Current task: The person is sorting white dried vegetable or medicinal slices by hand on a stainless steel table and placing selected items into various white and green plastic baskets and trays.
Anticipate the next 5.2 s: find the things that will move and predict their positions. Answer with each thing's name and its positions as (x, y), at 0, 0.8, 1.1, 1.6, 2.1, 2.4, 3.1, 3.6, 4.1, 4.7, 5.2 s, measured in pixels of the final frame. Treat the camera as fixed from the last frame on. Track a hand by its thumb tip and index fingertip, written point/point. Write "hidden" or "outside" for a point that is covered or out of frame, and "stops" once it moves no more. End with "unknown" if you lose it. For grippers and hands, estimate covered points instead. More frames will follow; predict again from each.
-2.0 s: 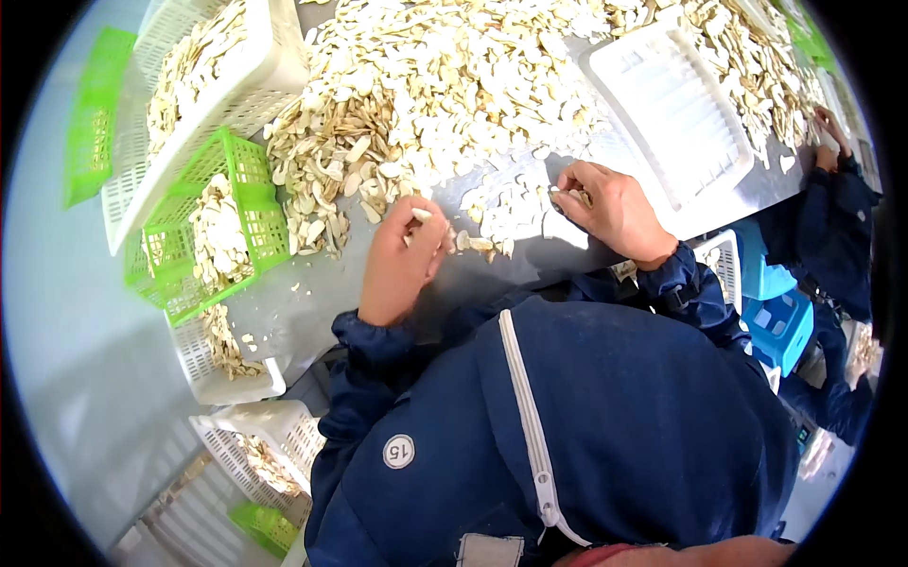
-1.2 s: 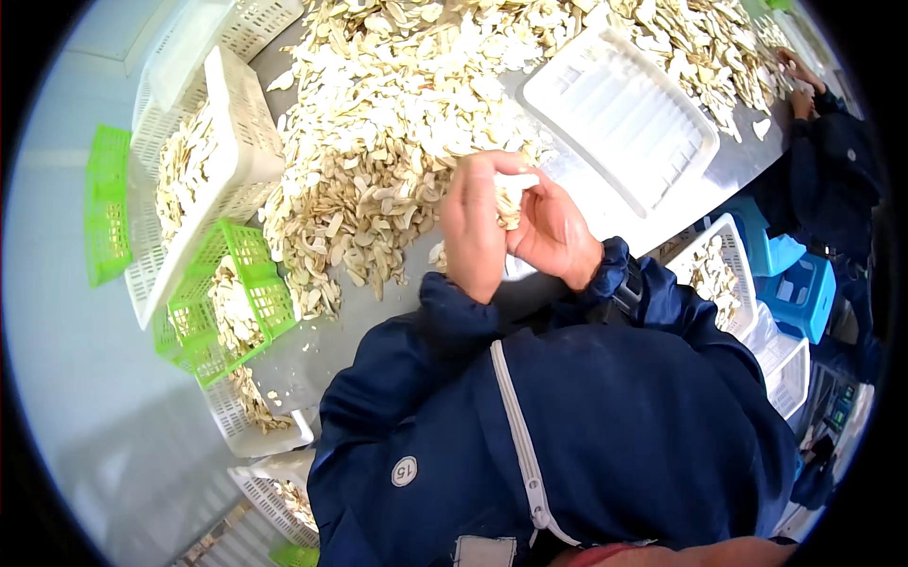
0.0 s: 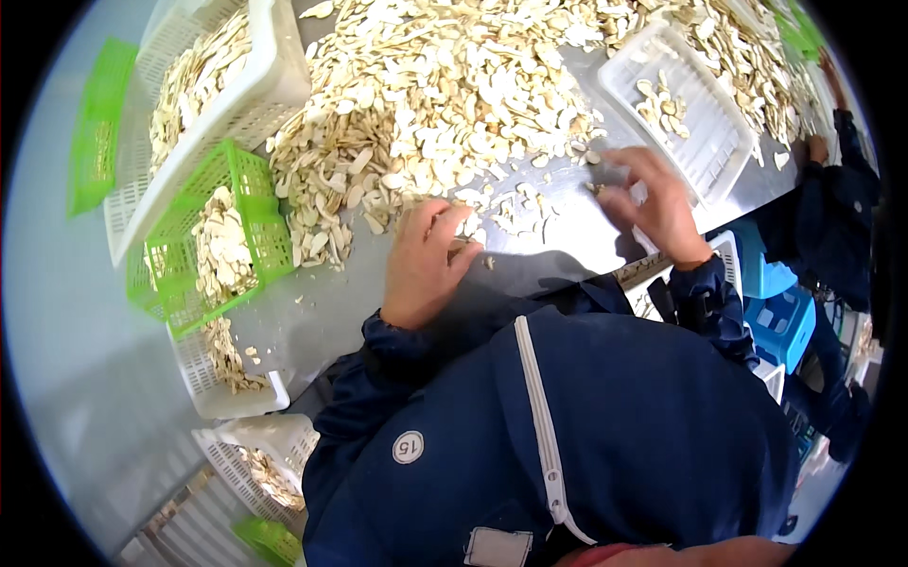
small heap of broken slice bits: (516, 211) (494, 223) (601, 131) (631, 140) stops
left hand: (477, 252)/(470, 217) (497, 244)/(494, 207) (542, 240)/(551, 204) (477, 206)/(475, 172) (481, 211)/(473, 187) (482, 212)/(476, 194) (454, 219)/(450, 205) (494, 193)/(489, 181) (504, 163)/(491, 149) (520, 170)/(521, 166) (545, 206)/(538, 197)
right hand: (615, 199)/(610, 151) (504, 246)/(490, 214) (603, 165)/(605, 151) (583, 159)/(573, 134) (552, 164)/(543, 145) (529, 199)/(514, 167) (539, 195)/(542, 185) (534, 177)/(529, 143) (542, 192)/(530, 163) (557, 150)/(565, 139) (574, 143)/(564, 148)

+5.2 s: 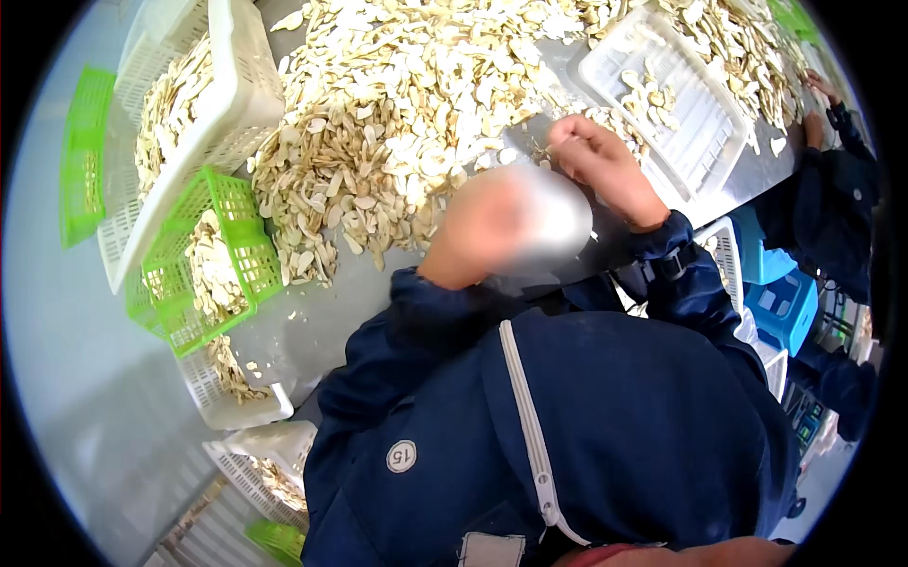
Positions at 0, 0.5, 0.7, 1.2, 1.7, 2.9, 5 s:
handful of white dried slices: hidden (464, 197) (452, 206) (417, 232) hidden (458, 216) hidden
left hand: (528, 211)/(521, 202) (477, 199)/(472, 186) (519, 192)/(504, 172) (413, 191)/(418, 195) (478, 192)/(465, 170) (473, 217)/(463, 205) (447, 202)/(430, 192)
right hand: (556, 142)/(547, 146) (512, 164)/(509, 151) (554, 137)/(547, 135) (538, 198)/(526, 197) (529, 199)/(525, 166) (566, 159)/(546, 163) (548, 171)/(545, 156)

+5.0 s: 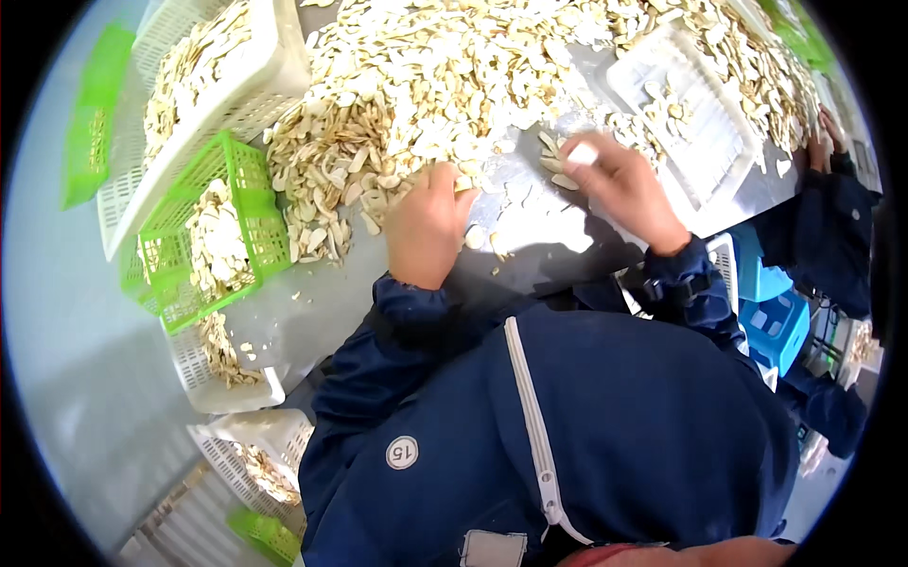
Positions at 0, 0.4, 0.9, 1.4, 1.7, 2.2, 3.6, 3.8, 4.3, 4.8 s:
handful of white dried slices: hidden (409, 227) (445, 257) (412, 268) (433, 249) (445, 218) (464, 188) (460, 191) (451, 198) (442, 205)
left hand: (473, 189)/(456, 177) (405, 190)/(415, 201) (428, 211)/(461, 235) (411, 219)/(427, 236) (435, 200)/(450, 219) (467, 211)/(463, 203) (485, 185)/(486, 184) (500, 192)/(495, 170) (495, 203)/(492, 182) (467, 206)/(459, 193)
right hand: (576, 168)/(574, 155) (562, 180)/(551, 161) (490, 237)/(471, 214) (569, 188)/(560, 176) (513, 178)/(496, 153) (515, 196)/(504, 169) (533, 211)/(542, 184) (530, 221)/(542, 193) (531, 198)/(528, 180) (563, 184)/(565, 182)

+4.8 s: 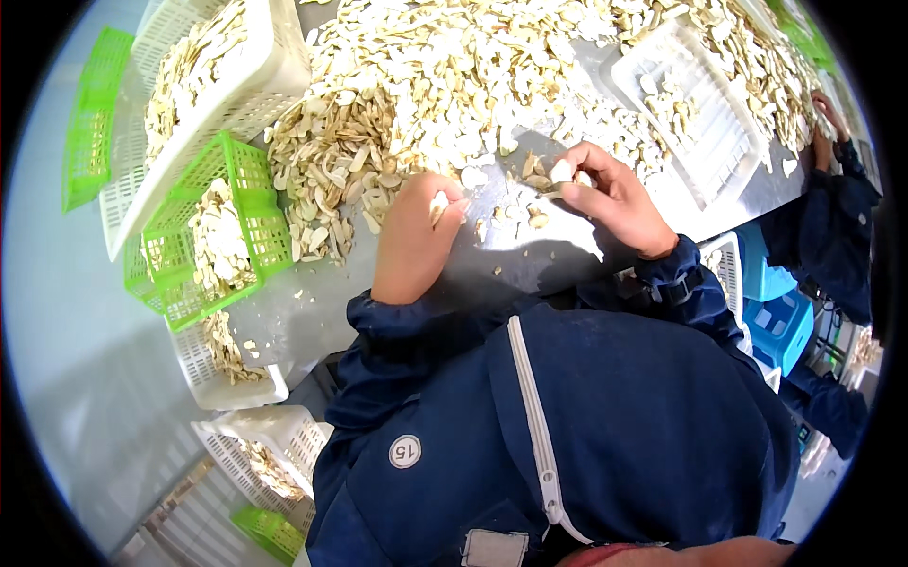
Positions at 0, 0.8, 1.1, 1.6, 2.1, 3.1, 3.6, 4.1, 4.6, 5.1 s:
handful of white dried slices: (438, 208) (442, 230) (427, 236) (455, 215) (432, 223) (377, 241) (410, 239) (534, 184) (664, 113) (673, 107)
left hand: (464, 208)/(455, 195) (444, 205)/(454, 208) (417, 191)/(435, 213) (478, 208)/(480, 200) (495, 239)/(504, 221) (407, 225)/(411, 227) (396, 214)/(410, 202) (520, 142)/(544, 143) (431, 178)/(446, 174) (522, 155)/(526, 129)
right hand: (559, 183)/(562, 181) (533, 216)/(521, 191) (517, 148)/(512, 147) (527, 129)/(528, 111) (520, 147)/(521, 147) (478, 218)/(480, 218) (493, 282)/(489, 261) (538, 132)/(503, 141) (680, 89)/(653, 74) (574, 129)/(569, 118)

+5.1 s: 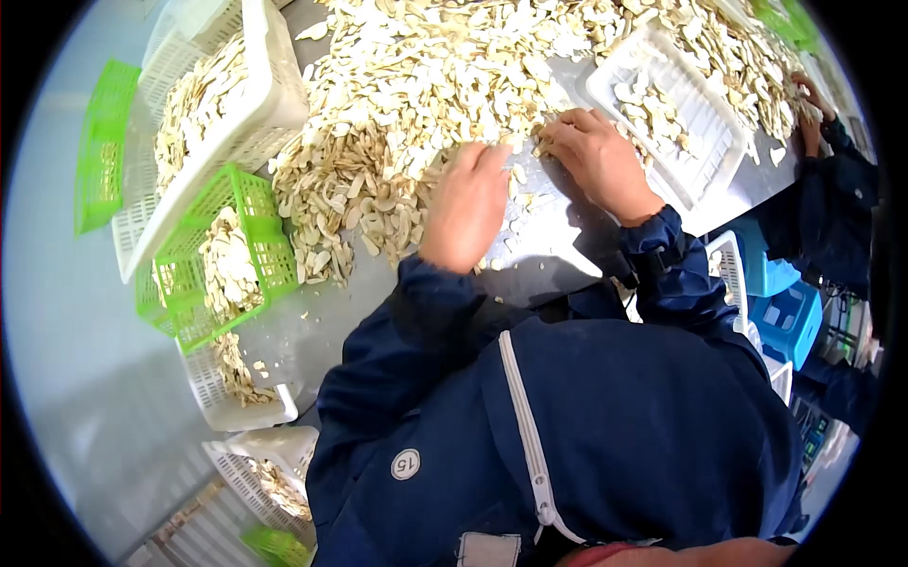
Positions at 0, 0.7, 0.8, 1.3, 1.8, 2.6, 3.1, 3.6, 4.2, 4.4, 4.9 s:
left hand: (505, 174)/(506, 149) (481, 184)/(485, 175) (482, 183)/(491, 173) (463, 239)/(473, 242) (474, 243)/(460, 225) (451, 254)/(435, 246) (455, 263)/(436, 252) (497, 192)/(482, 176) (496, 190)/(484, 180) (502, 197)/(483, 187) (482, 196)/(477, 204)
right hand: (554, 144)/(548, 134) (549, 177)/(550, 166) (548, 177)/(552, 167) (533, 169)/(520, 152) (509, 168)/(503, 157) (461, 178)/(458, 166) (506, 189)/(516, 177) (526, 238)/(518, 249) (593, 145)/(591, 132) (584, 148)/(588, 141) (530, 154)/(535, 140)

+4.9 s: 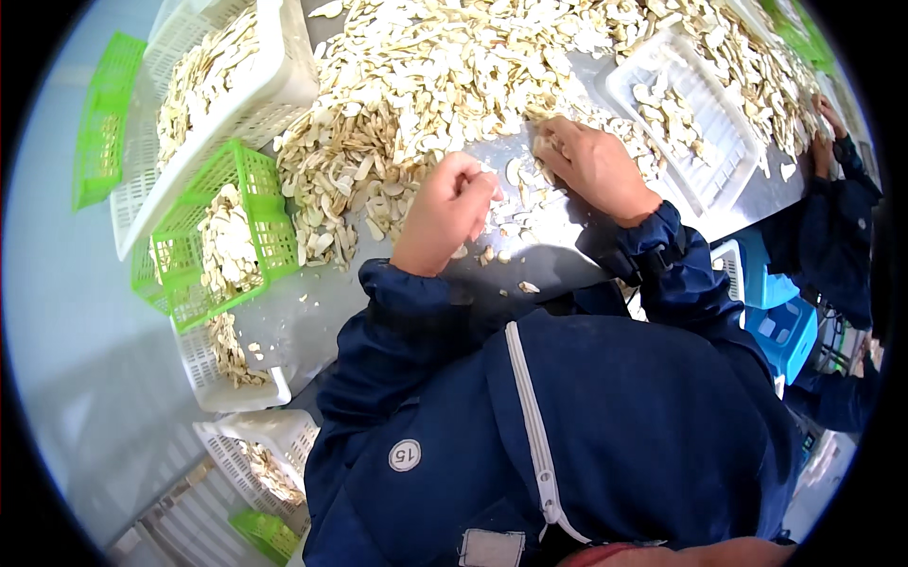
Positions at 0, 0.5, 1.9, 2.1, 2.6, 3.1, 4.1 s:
handful of white dried slices: (464, 186) hidden (461, 184) (441, 196) (389, 230) (418, 233) (471, 240)
left hand: (494, 185)/(488, 193) (513, 180)/(499, 166) (468, 193)/(446, 179) (452, 197)/(444, 184) (375, 193)/(392, 199) (456, 190)/(451, 176) (479, 231)/(472, 230)
right hand: (544, 147)/(550, 133) (550, 159)/(554, 145) (486, 161)/(487, 175) (485, 182)/(494, 163) (497, 163)/(491, 176) (560, 253)/(572, 238) (500, 246)/(504, 233)

